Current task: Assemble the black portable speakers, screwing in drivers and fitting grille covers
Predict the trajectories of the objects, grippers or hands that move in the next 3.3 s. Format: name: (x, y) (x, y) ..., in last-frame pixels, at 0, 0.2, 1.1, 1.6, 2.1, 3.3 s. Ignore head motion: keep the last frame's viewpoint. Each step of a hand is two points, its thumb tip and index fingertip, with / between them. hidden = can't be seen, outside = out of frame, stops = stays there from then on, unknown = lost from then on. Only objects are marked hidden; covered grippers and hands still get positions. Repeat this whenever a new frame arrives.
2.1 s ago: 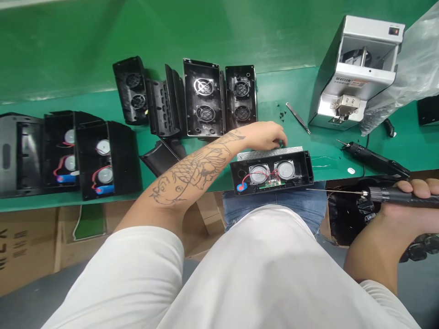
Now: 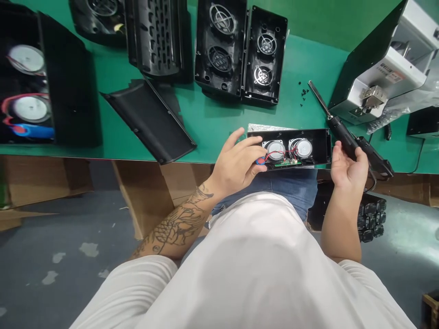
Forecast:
black electric screwdriver: (345, 139) (337, 146) stops
black speaker housing: (289, 149) (289, 149) (302, 145) (302, 145) (302, 145) (298, 158)
wired speaker drivers with circuit board and battery: (287, 152) (288, 152) (291, 150) (301, 144) (301, 94) (290, 112)
left hand: (264, 170)/(264, 157) (264, 156)/(276, 144) (272, 148)/(277, 146) (272, 147)/(284, 137) (274, 97)/(282, 80) (272, 116)/(277, 105)
right hand: (361, 138)/(343, 143) (350, 137)/(335, 145) (306, 154)/(297, 141) (325, 150)/(312, 131) (320, 106)/(310, 77) (319, 148)/(321, 145)

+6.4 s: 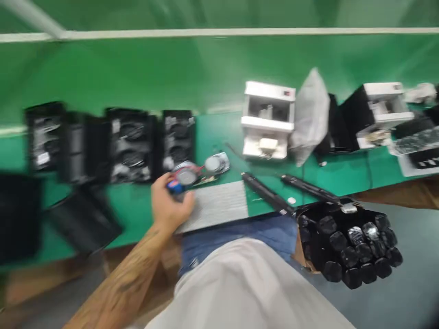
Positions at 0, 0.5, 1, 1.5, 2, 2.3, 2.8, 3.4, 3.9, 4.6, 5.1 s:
black speaker housing: hidden (243, 230) (197, 220) (187, 220) stops
wired speaker drivers with circuit board and battery: (199, 172) (201, 170) (201, 170) (201, 170) (209, 166) (207, 163) (169, 209) (198, 215) (204, 208) (205, 210) (186, 217)
left hand: (196, 183)/(183, 167) (132, 292)/(146, 220) (179, 238)/(143, 212) (144, 253)/(111, 203) (181, 185)/(200, 161) (177, 182)/(195, 166) (150, 218)/(174, 192) (166, 229)/(179, 216) (175, 220)/(190, 206) (169, 224)/(183, 212) (161, 227)/(178, 210)

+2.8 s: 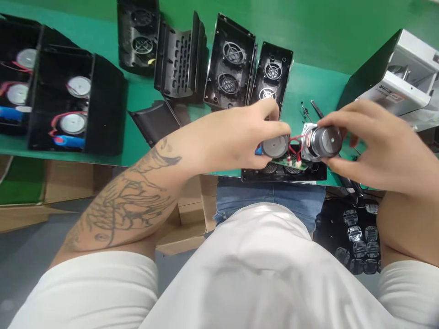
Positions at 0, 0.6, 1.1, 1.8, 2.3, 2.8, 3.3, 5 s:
wired speaker drivers with circuit board and battery: (297, 147) (293, 165) (287, 162) (285, 165) (291, 162) (309, 158) (299, 156) (317, 168)
left hand: (262, 152)/(284, 135) (261, 168)/(269, 161) (263, 164)/(273, 156) (255, 165)/(265, 159) (261, 164)/(276, 155) (286, 160)/(306, 146) (301, 190)/(290, 163) (299, 184)/(297, 158)
right hand: (339, 155)/(318, 124) (315, 171)/(306, 153) (311, 165)/(299, 150) (303, 166)/(295, 156) (314, 162)/(305, 148) (317, 169)/(339, 156) (289, 134)/(301, 105) (328, 172)/(353, 147)

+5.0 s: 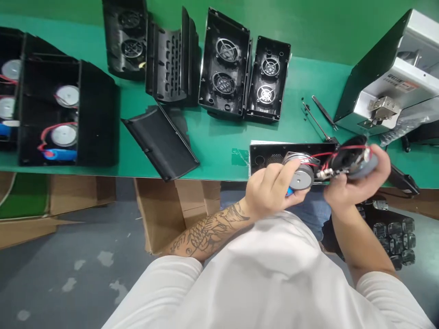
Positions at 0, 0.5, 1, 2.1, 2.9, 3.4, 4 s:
wired speaker drivers with circuit board and battery: (324, 169) (312, 164) (306, 165) (300, 160) (297, 158) stops
left hand: (304, 187)/(302, 159) (276, 171)/(291, 155) (272, 172)/(285, 157) (271, 161)/(282, 147) (268, 156)/(282, 153) (260, 159)/(281, 153) (256, 168)/(275, 158)
right hand: (336, 173)/(361, 144) (331, 164)/(345, 144) (326, 170)/(327, 148) (314, 160)/(320, 145) (314, 160)/(316, 142) stops

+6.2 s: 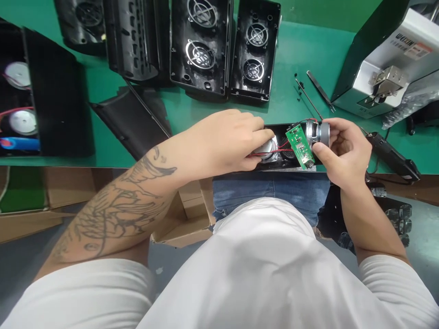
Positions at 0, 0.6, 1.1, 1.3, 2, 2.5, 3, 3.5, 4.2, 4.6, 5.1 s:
wired speaker drivers with circuit board and battery: (296, 143) (293, 141) (292, 144) (293, 144) (294, 145) (294, 143) (292, 145) (296, 145) (292, 151) (295, 156) (294, 154)
left hand: (254, 151)/(260, 144) (257, 155)/(253, 152) (259, 153)/(256, 152) (258, 153)/(257, 152) (257, 153)/(258, 148) (255, 153)/(258, 149) (255, 153)/(257, 150) (254, 153)/(261, 148) (251, 161)/(267, 146) (298, 172)/(282, 159) (268, 157)/(271, 161)
right hand: (311, 144)/(320, 122) (309, 138)/(313, 119) (308, 143)/(313, 124) (309, 144)/(314, 124) (305, 141)/(314, 124) (308, 142)/(314, 123) (310, 145)/(315, 125) (311, 145)/(315, 123) (312, 149)/(317, 127) (314, 151)/(322, 127) (329, 157)/(328, 132)

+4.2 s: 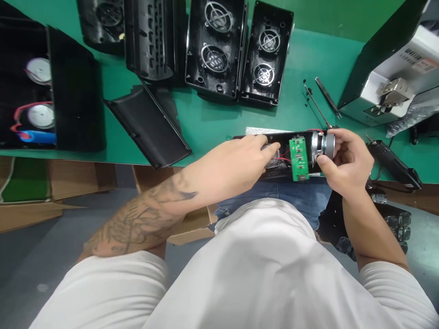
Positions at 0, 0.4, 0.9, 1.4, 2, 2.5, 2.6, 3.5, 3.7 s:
wired speaker drivers with circuit board and battery: (298, 154) (301, 159) (301, 158) (290, 160) (286, 156) stops
left hand: (258, 163)/(273, 148) (303, 176)/(287, 162) (275, 160)/(278, 164) (268, 170)/(271, 174) (272, 177)/(274, 179) (275, 176)/(273, 180) (275, 176)/(272, 180) (283, 164)/(280, 172) (286, 165)/(280, 174)
right hand: (318, 153)/(324, 132) (321, 156)/(330, 133) (336, 163)/(336, 138) (317, 163)/(308, 142) (313, 154)/(298, 141) (309, 153)/(296, 144) (308, 155)/(295, 145) (322, 156)/(310, 156) (319, 164)/(309, 161)

